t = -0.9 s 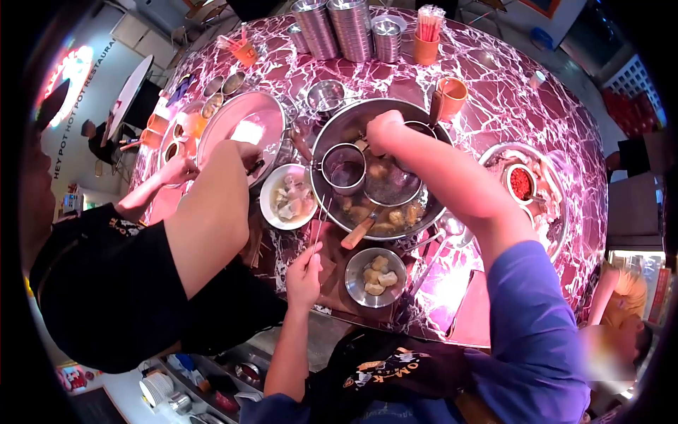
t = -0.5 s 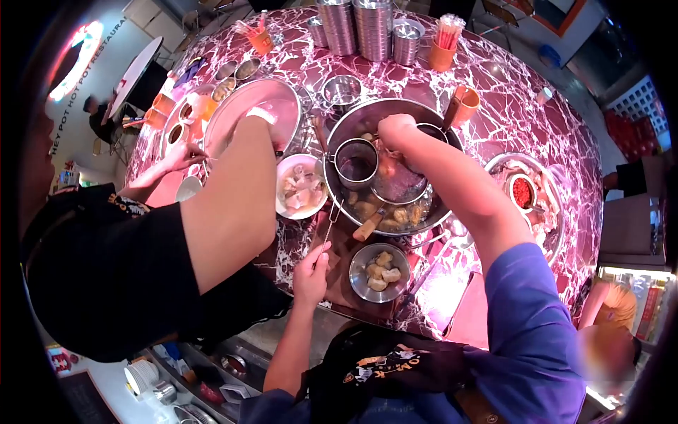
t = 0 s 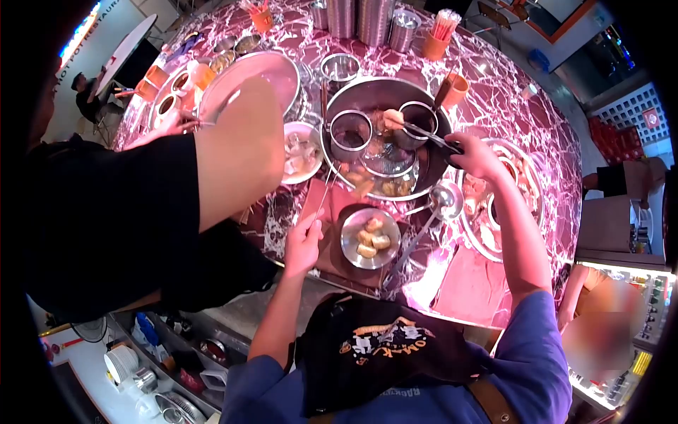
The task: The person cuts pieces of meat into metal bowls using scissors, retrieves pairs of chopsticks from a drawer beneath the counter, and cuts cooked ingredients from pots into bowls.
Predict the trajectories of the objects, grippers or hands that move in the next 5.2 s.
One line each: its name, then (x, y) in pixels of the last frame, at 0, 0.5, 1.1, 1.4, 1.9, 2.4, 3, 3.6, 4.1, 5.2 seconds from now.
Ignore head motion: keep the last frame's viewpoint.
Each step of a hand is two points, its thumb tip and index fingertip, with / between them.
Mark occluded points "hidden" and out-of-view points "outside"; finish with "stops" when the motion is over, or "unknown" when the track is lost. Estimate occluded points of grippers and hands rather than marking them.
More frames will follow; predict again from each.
black-handled kitchen scissors: (432, 138) (417, 246) (442, 244) (452, 197) (393, 130) (383, 149) (451, 200) (408, 238) (364, 140) (406, 252)
cylindrical strainer basket with wooden handle: (351, 134) (351, 134) (350, 132) (384, 93) (381, 106) (373, 110) stops
thin metal tweezer tongs: (325, 194) (325, 215) hidden hidden hidden hidden (353, 111) (308, 229) (300, 237) (316, 237)
cooked meat chunk: (393, 119) (379, 239) (379, 236) (379, 236) (379, 236) (379, 236) (379, 236) hidden hidden hidden
cooked meat chunk: hidden hidden hidden (357, 139) (357, 139) (350, 138) (400, 190) (374, 236) (376, 236) hidden
left hand: (318, 222)/(322, 211) (313, 242)/(314, 231) (337, 84)/(324, 84) (368, 42)/(354, 39) (382, 57)/(374, 53) (369, 61)/(360, 56) (341, 128)/(335, 121) (297, 256)/(299, 250) (292, 264)/(292, 259) (314, 261)/(315, 255)
right hand: (454, 159)/(449, 140) (446, 266)/(438, 245) (469, 267)/(461, 244) (476, 227)/(473, 201) (393, 159)/(393, 140) (400, 158)/(394, 143) (480, 219)/(466, 196) (435, 243)/(429, 234) (384, 163)/(373, 140) (426, 272)/(421, 251)

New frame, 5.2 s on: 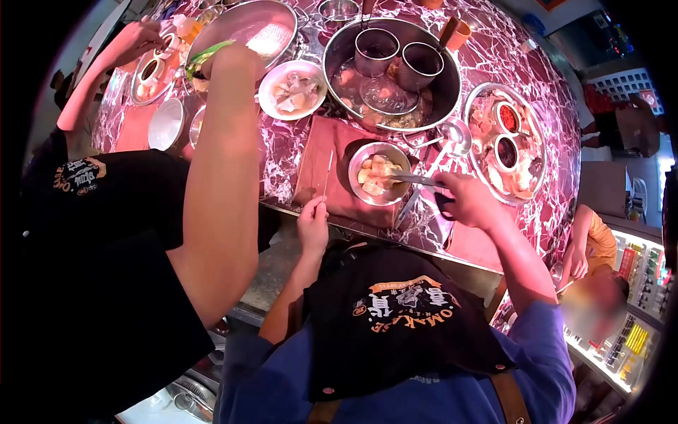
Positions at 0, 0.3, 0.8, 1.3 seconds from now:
black-handled kitchen scissors: (426, 181) (415, 183) (430, 192) (425, 197)
thin metal tweezer tongs: (323, 176) (328, 160) (341, 167) (342, 161)
left hand: (322, 203)/(323, 196) (340, 193)/(341, 188) (358, 189)/(351, 179) (368, 196)/(353, 178)
right hand: (449, 202)/(442, 180) (436, 199)/(434, 187) (451, 220)/(450, 189) (453, 213)/(444, 196)

